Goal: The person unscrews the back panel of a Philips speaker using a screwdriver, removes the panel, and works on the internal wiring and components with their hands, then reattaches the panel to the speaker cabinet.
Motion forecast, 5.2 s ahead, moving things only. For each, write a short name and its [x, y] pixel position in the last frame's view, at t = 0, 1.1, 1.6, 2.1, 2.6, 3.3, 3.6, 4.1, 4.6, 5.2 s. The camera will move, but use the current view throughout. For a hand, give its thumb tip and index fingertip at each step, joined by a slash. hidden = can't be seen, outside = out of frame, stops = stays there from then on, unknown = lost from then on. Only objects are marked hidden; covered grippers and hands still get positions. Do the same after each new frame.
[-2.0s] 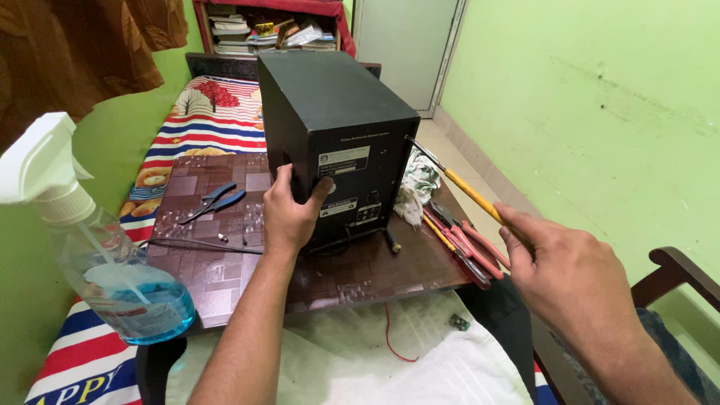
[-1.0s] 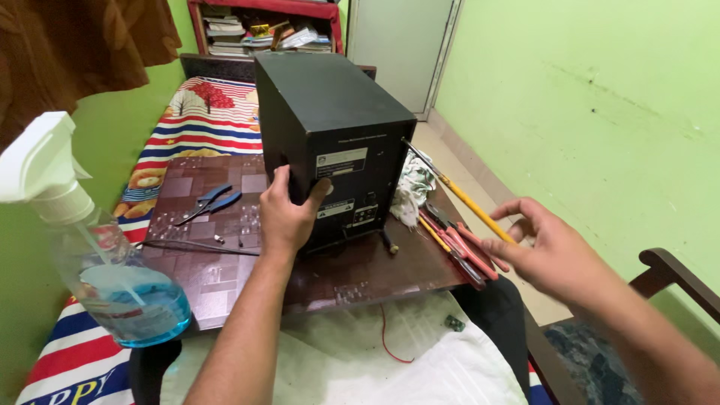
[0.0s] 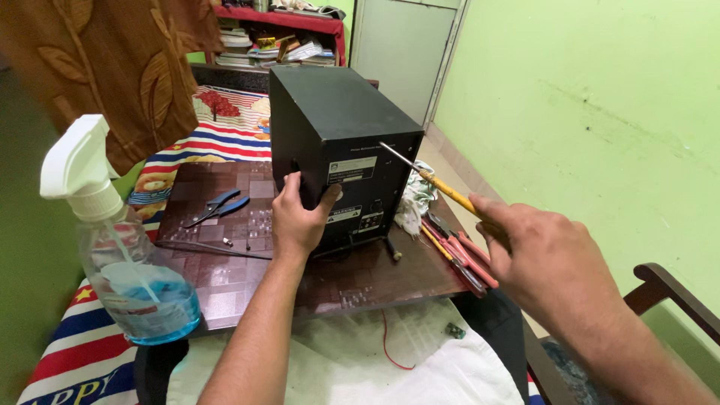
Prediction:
long yellow-handled screwdriver: [486, 218] [483, 212] [487, 198] [501, 194] [485, 195] [498, 196] [499, 193] [490, 215] [457, 225] [456, 225]
left hand: [341, 185]/[314, 177] [341, 185]/[314, 177] [346, 184]/[314, 176] [364, 194]/[319, 185] stops
right hand: [485, 233]/[473, 201] [486, 232]/[472, 194] [496, 221]/[476, 179] [501, 205]/[483, 176] [469, 192]/[467, 187] [475, 200]/[484, 179] [475, 193]/[491, 195] [476, 228]/[462, 197] [430, 231]/[431, 209] [433, 229]/[432, 205]

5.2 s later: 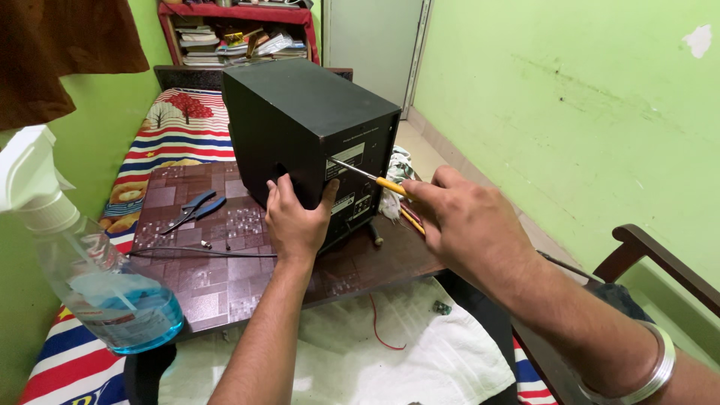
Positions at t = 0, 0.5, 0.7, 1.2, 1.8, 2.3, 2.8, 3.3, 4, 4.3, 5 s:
black Philips speaker cabinet: [308, 151] [308, 151] [308, 151] [308, 151] [308, 151] [308, 151] [308, 151] [311, 147] [294, 148] [266, 153] [324, 164]
long yellow-handled screwdriver: [432, 205] [420, 223] [417, 238] [402, 264] [401, 263] [409, 277] [407, 295] [442, 207] [398, 211] stops
left hand: [339, 180]/[297, 180] [337, 182]/[296, 178] [344, 199]/[288, 174] [341, 203]/[287, 174] [341, 200]/[289, 175] [338, 203]/[285, 174] [329, 219]/[285, 174] [321, 183]/[273, 179] [243, 199]/[240, 192] [192, 202]/[210, 187] [177, 136]/[210, 138]
right hand: [409, 211]/[407, 187] [393, 214]/[387, 221] [409, 242]/[402, 227] [388, 266]/[381, 241] [404, 275]/[383, 237] [385, 251]/[364, 260] [393, 298]/[389, 284] [418, 201]/[411, 195] [383, 209]/[390, 201] [385, 148]/[379, 157] [401, 148]/[362, 154]

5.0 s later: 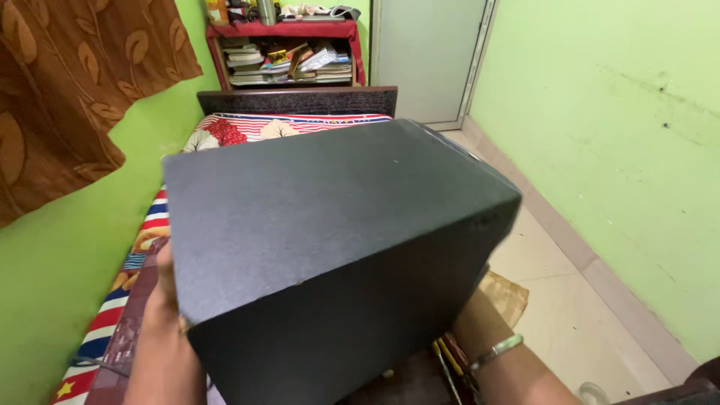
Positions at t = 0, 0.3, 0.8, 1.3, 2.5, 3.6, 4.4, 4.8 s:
black Philips speaker cabinet: [332, 256] [357, 253] [342, 263] [345, 261] [308, 261] [320, 275] stops
white and green patterned rag: [424, 257] [424, 257] [424, 257] [424, 257] [424, 257] [365, 120] [286, 237] [285, 238]
left hand: [172, 212]/[218, 201] [205, 137]/[245, 147] [216, 130]/[244, 145] [214, 117]/[239, 135] [216, 160]/[216, 133] [191, 180]/[219, 122] [242, 230]/[249, 224] [242, 237]/[248, 233]
right hand: [439, 212]/[393, 212] [450, 227]/[407, 225] [449, 245]/[411, 242] [427, 325]/[400, 315] [431, 341]/[433, 316] [412, 99]/[397, 67] [310, 161]/[298, 139] [295, 176]/[279, 150]

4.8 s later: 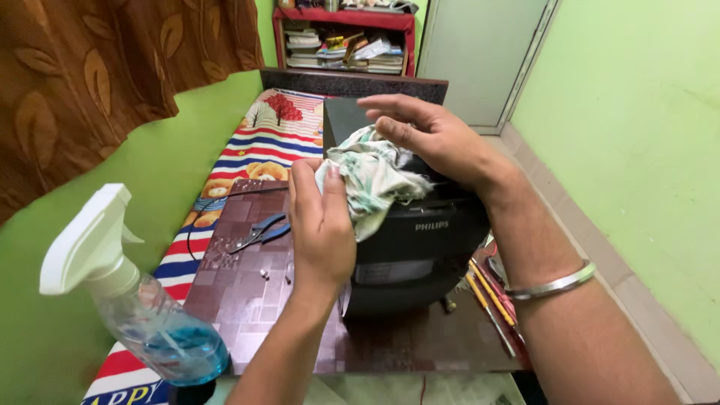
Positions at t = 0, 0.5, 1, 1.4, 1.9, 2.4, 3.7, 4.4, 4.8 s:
black Philips speaker cabinet: [403, 214] [403, 214] [403, 214] [403, 214] [403, 214] [403, 214] [395, 204] [388, 203] [396, 203]
white and green patterned rag: [371, 177] [365, 157] [404, 121] [442, 149] [434, 177] [491, 225] [609, 386] stops
left hand: [329, 175]/[330, 175] [333, 145]/[326, 144] [355, 160]/[332, 122] [353, 182]/[336, 132] [349, 181]/[342, 144] [340, 181]/[338, 142] [354, 160]/[329, 181] [341, 153]/[321, 172] [357, 162]/[327, 179]
right hand: [382, 127]/[363, 107] [371, 176]/[355, 98] [410, 121]/[403, 90] [444, 166]/[427, 153] [447, 196]/[419, 187] [478, 227]/[480, 213] [448, 160]/[461, 168] [443, 163]/[457, 166] [449, 159]/[461, 167]

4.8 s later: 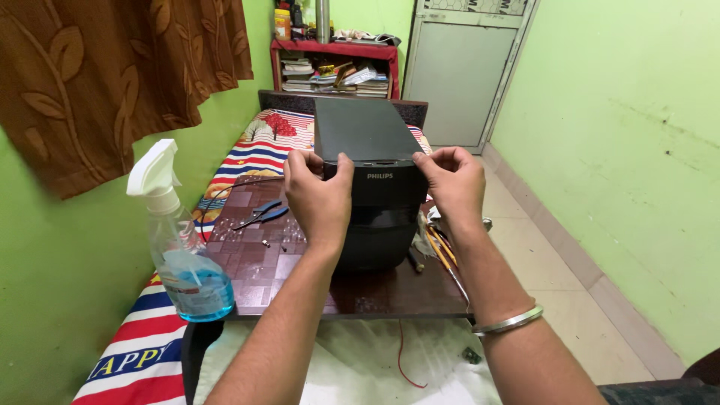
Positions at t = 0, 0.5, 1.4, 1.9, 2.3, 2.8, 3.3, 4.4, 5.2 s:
left hand: [341, 154]/[316, 167] [338, 153]/[315, 167] [338, 149]/[314, 162] [336, 149]/[317, 170] [312, 218]/[314, 232] [311, 243]/[311, 263] [310, 241]/[313, 262] [312, 237]/[323, 239] [310, 237]/[330, 239]
right hand: [418, 154]/[428, 161] [417, 153]/[428, 166] [414, 152]/[428, 164] [415, 151]/[427, 164] [424, 215]/[414, 215] [414, 237]/[405, 237] [414, 237]/[402, 238] stops

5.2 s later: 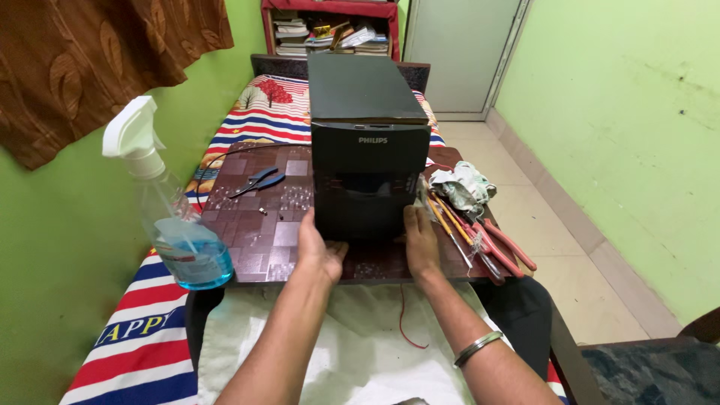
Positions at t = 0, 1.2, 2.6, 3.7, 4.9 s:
black Philips speaker cabinet: [367, 149] [377, 147] [388, 148] [384, 149] [382, 147]
left hand: [310, 205]/[330, 207] [314, 207]/[330, 209] [384, 101]/[382, 96] [383, 112]/[386, 96] [359, 134]/[359, 105]
right hand: [411, 207]/[402, 210] [421, 207]/[402, 209] [425, 211]/[393, 233] [429, 211]/[396, 221] [410, 212]/[383, 235]

